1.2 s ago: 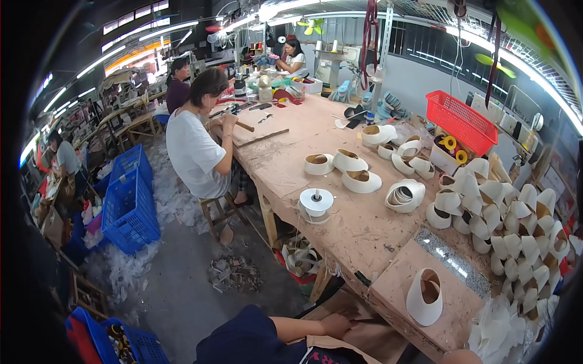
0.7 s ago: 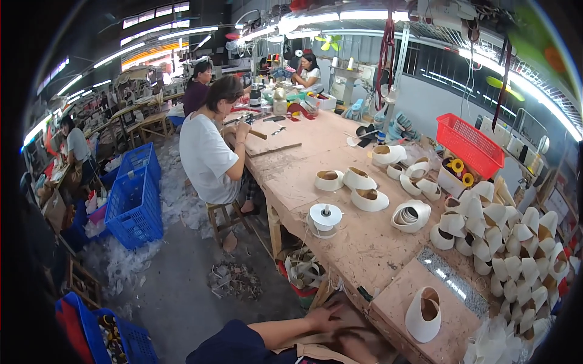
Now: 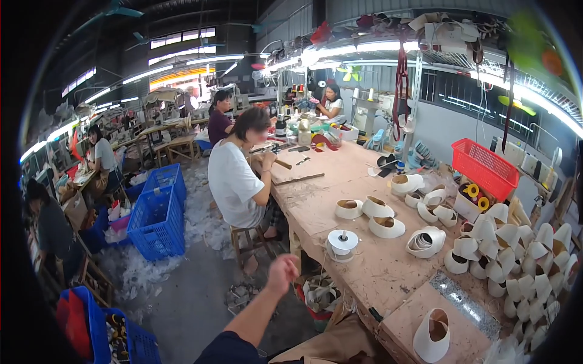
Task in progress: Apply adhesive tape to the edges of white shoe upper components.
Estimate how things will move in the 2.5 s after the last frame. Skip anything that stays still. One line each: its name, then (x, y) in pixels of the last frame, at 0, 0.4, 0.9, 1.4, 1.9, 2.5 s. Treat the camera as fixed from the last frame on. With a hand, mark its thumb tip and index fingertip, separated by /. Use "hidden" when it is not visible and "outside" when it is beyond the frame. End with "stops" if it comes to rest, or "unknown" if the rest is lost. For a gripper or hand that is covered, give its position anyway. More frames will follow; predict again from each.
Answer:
left hand: (287, 265)/(294, 259) (336, 360)/(347, 351) (334, 355)/(339, 341) (325, 349)/(324, 342) outside unknown
right hand: (337, 339)/(342, 339) (354, 351)/(360, 353) (357, 346)/(362, 342) (342, 331)/(345, 327) outside unknown

